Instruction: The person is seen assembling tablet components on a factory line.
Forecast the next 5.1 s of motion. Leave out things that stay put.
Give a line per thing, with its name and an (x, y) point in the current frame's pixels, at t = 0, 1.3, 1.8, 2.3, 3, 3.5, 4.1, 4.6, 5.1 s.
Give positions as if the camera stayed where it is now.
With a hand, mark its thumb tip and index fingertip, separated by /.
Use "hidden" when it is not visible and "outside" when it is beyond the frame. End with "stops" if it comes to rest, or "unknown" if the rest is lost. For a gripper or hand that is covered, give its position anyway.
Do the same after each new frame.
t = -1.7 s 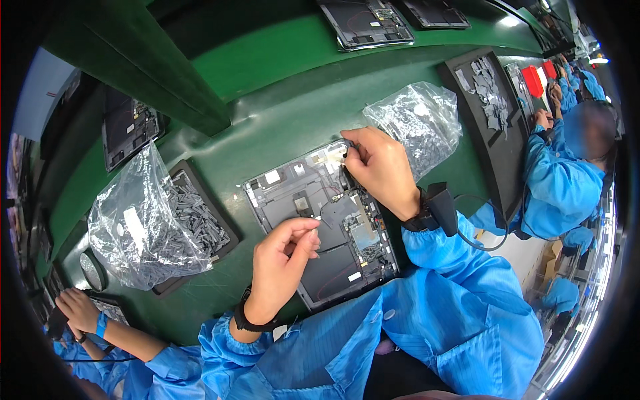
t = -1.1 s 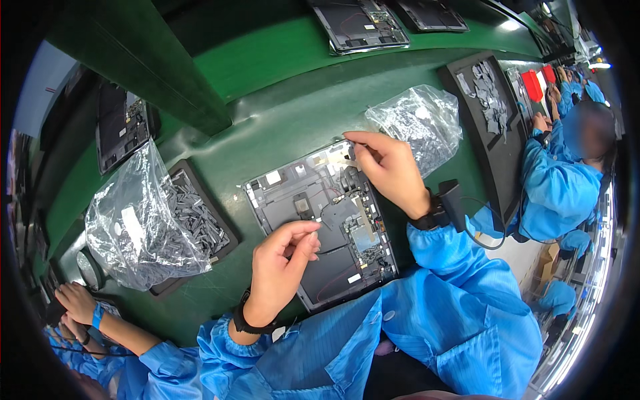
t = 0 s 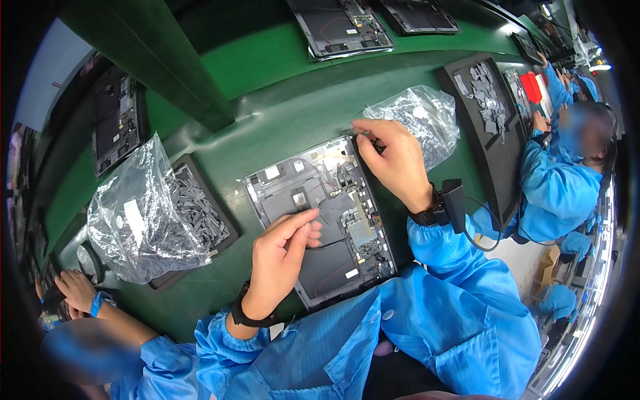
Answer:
small gray cover plate: (337, 206) (337, 206) (337, 206) (337, 206) (337, 206) (351, 191) (336, 159) (333, 152) (328, 152)
left hand: (308, 227)/(313, 209) (312, 147)/(310, 143) (318, 148)/(313, 145) (315, 150)/(308, 153) (317, 170)/(314, 161) (331, 203)/(326, 190) (332, 148)/(332, 143) (315, 147)/(313, 142) (309, 177)/(311, 140)
right hand: (362, 141)/(356, 129) (345, 146)/(345, 140) (339, 143)/(337, 134) (342, 147)/(344, 140) (346, 147)/(343, 139) (382, 187)/(373, 178) (361, 181)/(350, 170) (354, 175)/(347, 163) (374, 181)/(348, 162)

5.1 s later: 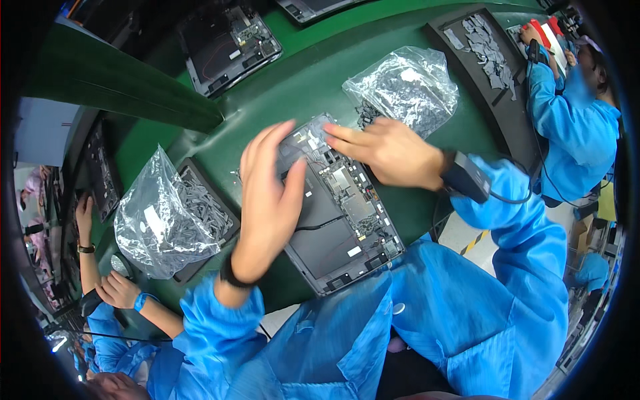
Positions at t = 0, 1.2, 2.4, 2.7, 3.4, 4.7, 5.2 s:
open tablet chassis: (324, 206) outside outside stops
open tablet chassis: (318, 8) (318, 8) outside (336, 63) (330, 210) (334, 203) (334, 203)
left hand: (294, 162)/(289, 126) (332, 194)/(333, 168) (315, 83)/(319, 74) (324, 94)/(316, 77) (304, 243)/(293, 217) (208, 207)/(205, 203) (262, 218)/(262, 200)
right hand: (369, 156)/(337, 140) (461, 1)/outside outside (418, 98)/(410, 64) (350, 146)/(333, 128) (376, 202)/(364, 192) (370, 135)/(370, 134)

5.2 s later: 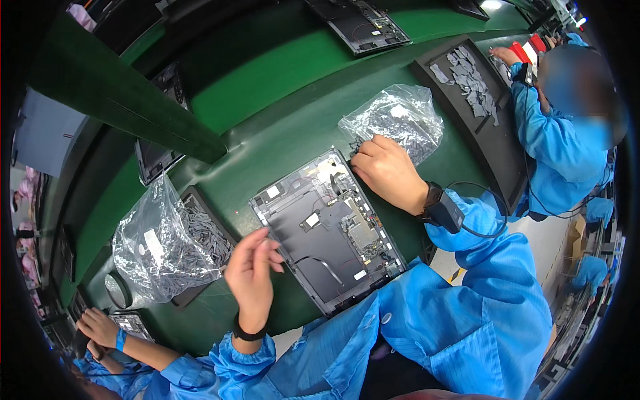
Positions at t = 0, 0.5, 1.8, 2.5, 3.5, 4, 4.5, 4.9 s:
left hand: (263, 244)/(263, 228) (307, 244)/(313, 228) (309, 242)/(314, 230) (309, 227)/(303, 208) (310, 166)/(307, 164) (310, 168)/(307, 165) (325, 206)/(318, 192) (325, 208)/(320, 200)
right hand: (361, 168)/(361, 167) (360, 153)/(361, 146) (345, 158)/(340, 147) (339, 154)/(340, 144) (332, 162)/(333, 159) (335, 160)/(333, 154) (338, 160)/(330, 149) (369, 197)/(353, 190)

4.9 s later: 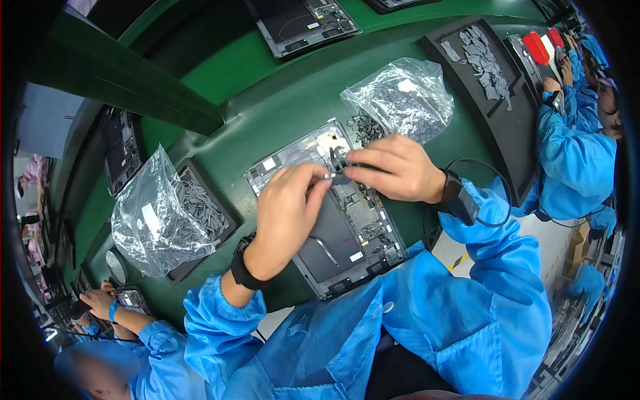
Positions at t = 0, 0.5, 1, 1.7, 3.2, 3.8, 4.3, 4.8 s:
open tablet chassis: (328, 210) (328, 210) (328, 210) (328, 210) (328, 210) (325, 209) (323, 210) (338, 131)
small gray cover plate: (338, 177) (335, 145) (327, 137) (326, 136) (325, 136) (322, 134) hidden hidden
left hand: (324, 183)/(319, 174) (336, 140)/(339, 141) (310, 138)/(308, 131) (309, 138)/(304, 140) (303, 152)/(303, 137) (279, 251)/(250, 220) (307, 245)/(305, 222) (299, 190)/(298, 162)
right hand: (371, 174)/(354, 165) (355, 172)/(340, 163) (345, 160)/(331, 150) (347, 159)/(331, 149) (357, 155)/(328, 143) (331, 148)/(320, 112) (368, 207)/(370, 165) (423, 131)/(399, 113)

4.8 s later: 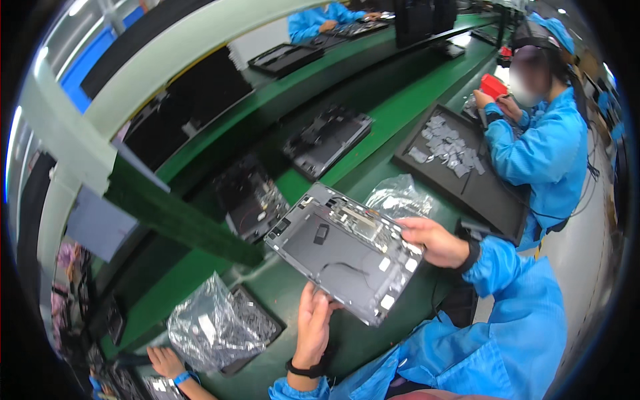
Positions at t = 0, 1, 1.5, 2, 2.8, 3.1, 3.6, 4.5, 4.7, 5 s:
open tablet chassis: (345, 252) (354, 106) (360, 112) stops
open tablet chassis: (328, 141) (328, 141) (300, 152) (327, 159) (343, 310) (343, 309) stops
left hand: (325, 297)/(322, 279) (310, 301)/(313, 290) (305, 297)/(308, 285) (318, 280)/(320, 266) (331, 324)/(325, 306) (329, 325)/(315, 311) (258, 326)/(255, 319) (252, 322)/(247, 315) (252, 320)/(247, 318) (247, 318)/(242, 314)
right hand: (404, 233)/(387, 225) (374, 93)/(372, 89) (317, 135)/(324, 133) (337, 132)/(334, 133) (379, 266)/(366, 257) (349, 261)/(340, 251) (373, 296)/(359, 289) (365, 236)/(362, 234) (361, 233)/(355, 228) (361, 232)/(356, 231)

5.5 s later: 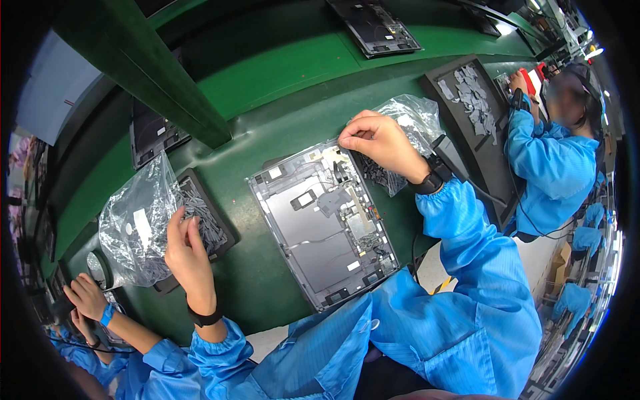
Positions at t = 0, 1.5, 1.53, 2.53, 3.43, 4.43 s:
small black clip: (339, 143) (307, 202) (307, 202) hidden hidden hidden
left hand: (188, 224)/(183, 215) (297, 217)/(295, 201) (298, 217)/(295, 201) (304, 158)/(302, 148) (310, 159)/(306, 157) (311, 156)/(305, 158)
right hand: (342, 141)/(339, 137) (324, 206)/(320, 199) (324, 207)/(320, 199) (334, 154)/(336, 148) stops

